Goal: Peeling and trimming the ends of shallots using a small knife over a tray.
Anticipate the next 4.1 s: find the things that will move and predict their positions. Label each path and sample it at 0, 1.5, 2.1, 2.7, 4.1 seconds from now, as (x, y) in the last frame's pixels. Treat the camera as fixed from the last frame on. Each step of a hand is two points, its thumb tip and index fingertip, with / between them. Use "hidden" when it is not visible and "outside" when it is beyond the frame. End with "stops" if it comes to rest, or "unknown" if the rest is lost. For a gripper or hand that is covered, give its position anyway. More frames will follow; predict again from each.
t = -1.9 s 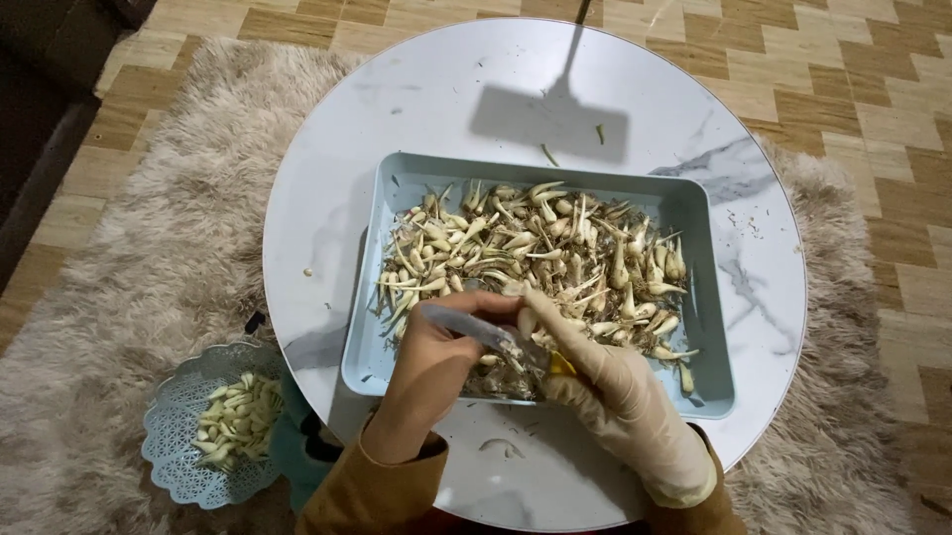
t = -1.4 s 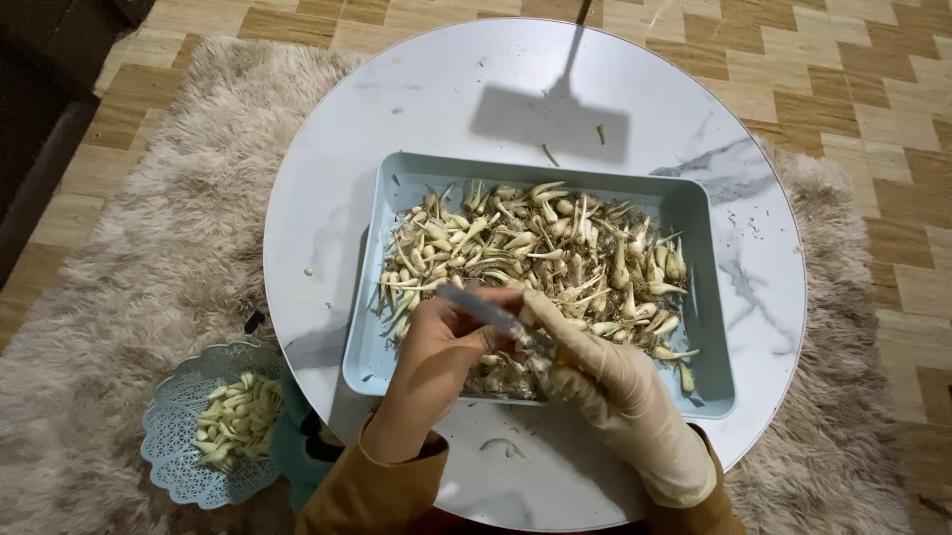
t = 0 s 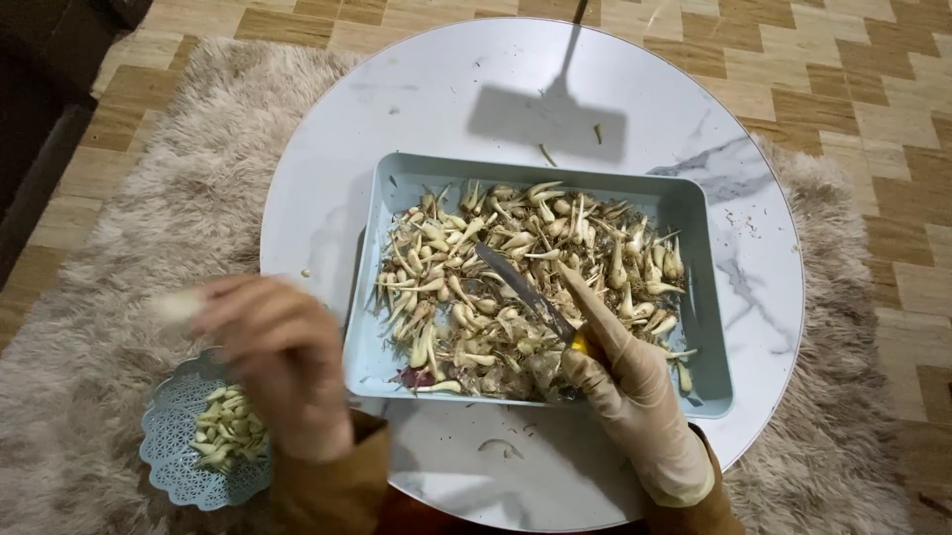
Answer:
small knife with yellow handle: (544, 308) (546, 306) (558, 302) (530, 328) (521, 350)
small pale shallot with thin stem: hidden (478, 225) (540, 322) (527, 318) (535, 330)
left hand: (190, 303)/(187, 300) (440, 240)/(461, 237) (539, 345)/(548, 308) (515, 324)/(528, 298) (517, 345)/(527, 335)
right hand: (562, 362)/(576, 280) (560, 364)/(574, 285) (571, 362)/(589, 277) (563, 386)/(556, 307) (557, 400)/(551, 339)

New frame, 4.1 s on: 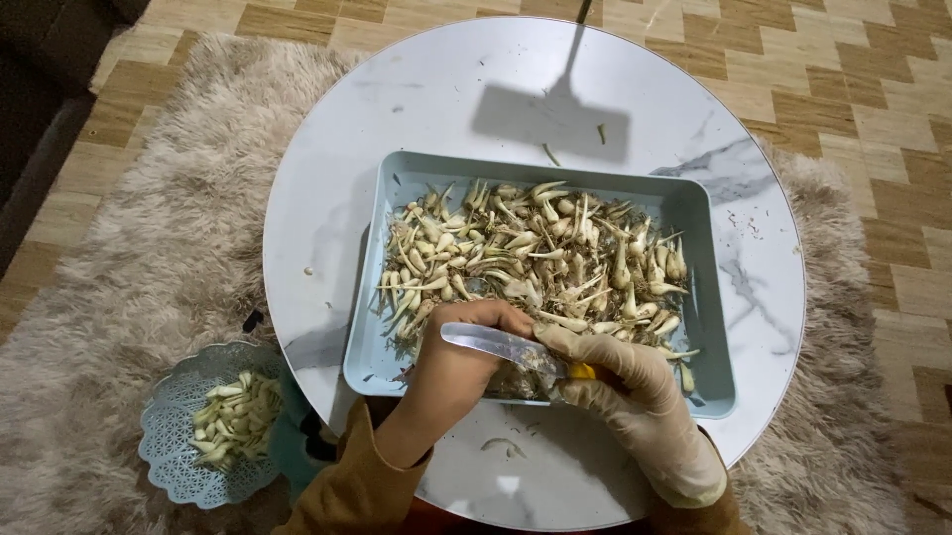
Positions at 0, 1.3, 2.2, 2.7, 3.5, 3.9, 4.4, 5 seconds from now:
small knife with yellow handle: (524, 352) (546, 321) (531, 344) (528, 355) (548, 328) (534, 342) (532, 351) (570, 324)
left hand: (519, 347)/(529, 336) (538, 338)/(542, 313) (521, 333)/(542, 328) (533, 344)/(548, 335) (545, 336)/(554, 329) (521, 339)/(546, 317) (518, 344)/(546, 318) (536, 334)/(553, 323)
right hand: (560, 402)/(554, 341) (573, 377)/(567, 335) (564, 399)/(554, 331) (568, 406)/(562, 343) (577, 384)/(575, 331) (567, 393)/(561, 329) (564, 403)/(556, 323) (590, 378)/(580, 296)

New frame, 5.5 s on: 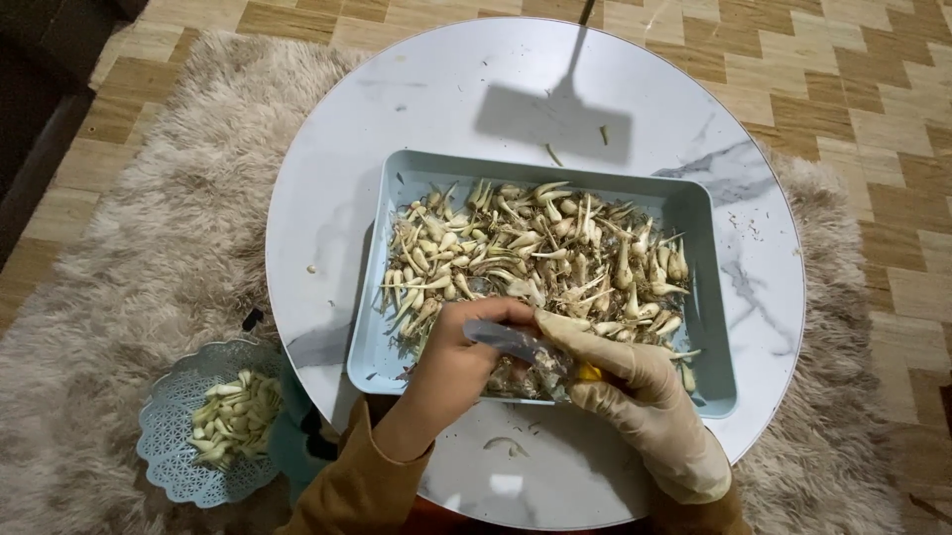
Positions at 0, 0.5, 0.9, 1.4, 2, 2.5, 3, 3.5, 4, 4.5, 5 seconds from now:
small knife with yellow handle: (533, 349) (531, 345) (538, 329) (550, 316) (535, 338) (540, 325) (516, 360) (559, 320) (558, 321) (567, 325) (539, 390)
left hand: (524, 336)/(546, 324) (517, 339)/(542, 320) (529, 334)/(544, 315) (538, 329)/(546, 323) (524, 322)/(547, 308) (534, 343)/(539, 324) (531, 327)/(538, 299) (529, 323)/(543, 305) (531, 339)/(519, 320) (532, 337)/(521, 326) (520, 321)/(520, 300)
right hand: (569, 404)/(550, 337) (564, 397)/(558, 340) (568, 389)/(557, 329) (571, 372)/(575, 290) (561, 387)/(567, 295) (569, 386)/(560, 319) (549, 406)/(543, 326) (584, 373)/(578, 294) (577, 380)/(580, 297) (585, 380)/(576, 312) (568, 424)/(547, 341)

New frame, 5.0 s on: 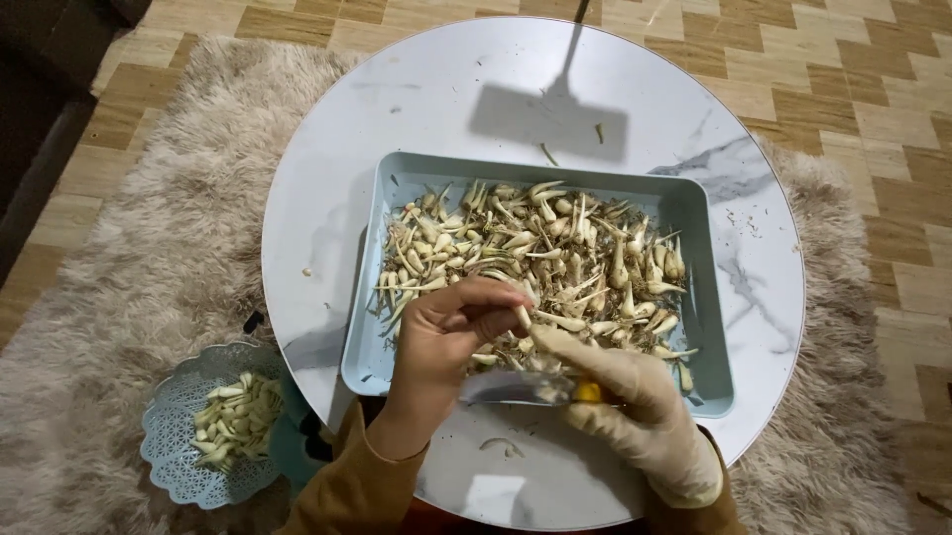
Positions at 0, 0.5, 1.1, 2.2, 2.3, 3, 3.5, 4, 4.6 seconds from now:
small knife with yellow handle: (535, 388) (521, 360) (521, 346) (547, 328) (530, 361) (528, 326) (536, 310) (543, 314) (520, 329)
small pale shallot with thin stem: (524, 317) (528, 318) (528, 318) (525, 331) (522, 321) (535, 328) (538, 331) (536, 326) (529, 336)
left hand: (517, 320)/(516, 298) (514, 319)/(522, 301) (513, 328)/(524, 299) (510, 314)/(517, 297) (515, 319)/(514, 295) (529, 337)/(532, 294) (519, 345)/(545, 283) (520, 322)/(532, 276) (520, 319)/(546, 299)
right hand: (565, 421)/(544, 338) (557, 403)/(545, 336) (556, 402)/(547, 335) (577, 382)/(574, 318) (560, 398)/(554, 310) (554, 383)/(549, 329) (556, 371)/(559, 314) (562, 368)/(575, 293) (555, 375)/(556, 304)

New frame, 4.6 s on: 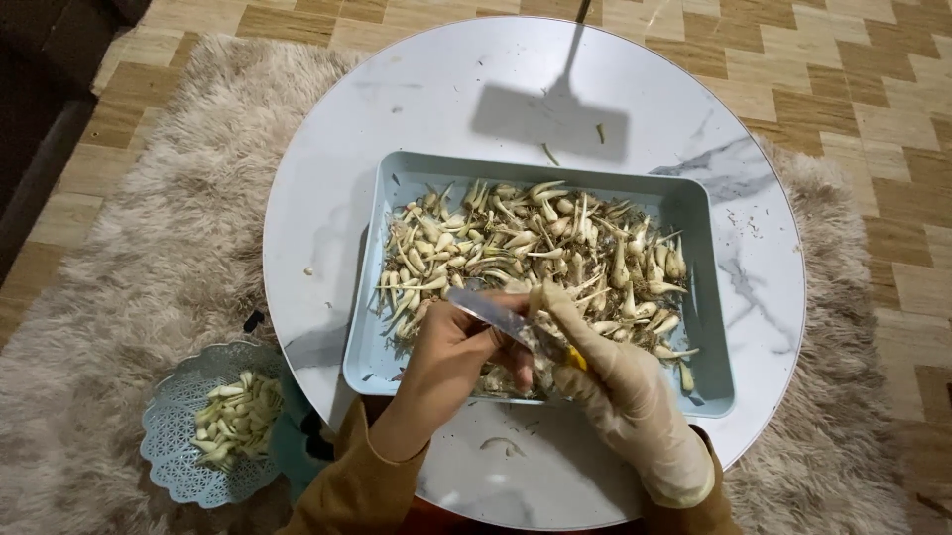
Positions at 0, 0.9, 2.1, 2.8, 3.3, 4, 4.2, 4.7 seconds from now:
small knife with yellow handle: (521, 328) (528, 325) (541, 305) (547, 319) (531, 318) (528, 321) (524, 324) (534, 360)
small pale shallot with thin stem: (530, 336) (534, 335) (547, 335) (538, 332) (544, 351) (537, 332) (536, 336) (531, 339)
left hand: (521, 319)/(546, 299) (528, 335)/(542, 288) (536, 339)/(545, 294) (529, 330)/(540, 314) (540, 350)/(541, 336) (526, 329)/(535, 306) (531, 334)/(532, 307) (536, 349)/(537, 324)
right hand: (555, 374)/(556, 304) (559, 377)/(553, 307) (564, 364)/(563, 308) (570, 366)/(582, 278) (556, 373)/(548, 312) (564, 377)/(548, 316) (562, 380)/(548, 326) (572, 399)/(551, 335)

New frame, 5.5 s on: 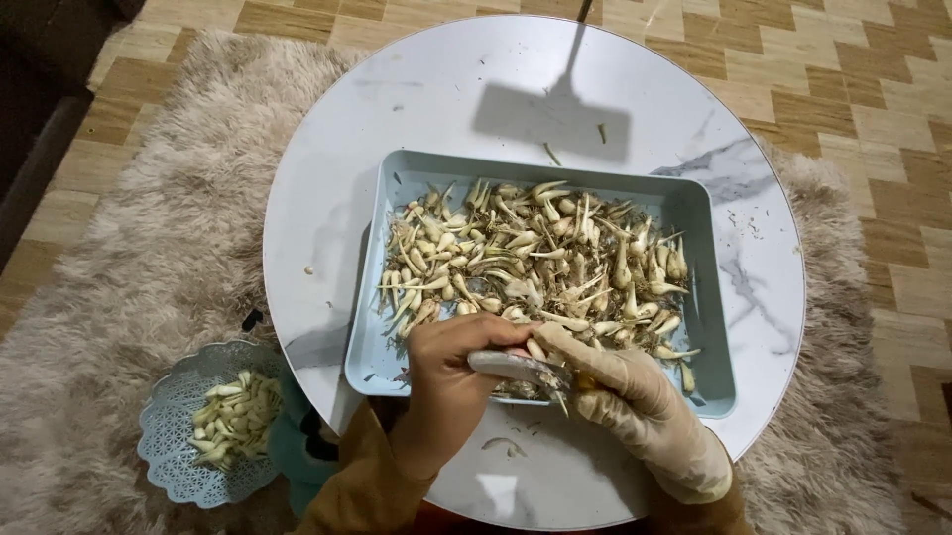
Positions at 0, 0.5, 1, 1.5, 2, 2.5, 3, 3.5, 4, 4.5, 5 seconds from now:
small knife with yellow handle: (538, 372) (536, 349) (546, 318) (545, 316) (573, 283) (610, 299) (536, 337) (546, 315) (607, 293) (570, 315) (536, 331)
small pale shallot with thin stem: (537, 349) (539, 340) (537, 331) (538, 326) (534, 313) (542, 321) (538, 322) (540, 330) (513, 303) (508, 305) (548, 328)
left hand: (541, 365)/(532, 338) (526, 351)/(543, 327) (541, 350)/(539, 317) (539, 351)/(531, 302) (531, 339)/(539, 291) (532, 335)/(547, 304) (524, 338)/(533, 305) (526, 344)/(538, 321) (514, 320)/(518, 294) (506, 329)/(499, 297) (539, 346)/(551, 319)
right hand: (572, 410)/(540, 340) (570, 400)/(547, 344) (578, 379)/(567, 329) (577, 379)/(568, 323) (600, 358)/(597, 298) (618, 346)/(623, 284) (567, 382)/(561, 307) (583, 379)/(573, 315) (611, 356)/(608, 289) (584, 368)/(590, 278) (559, 385)/(574, 289)

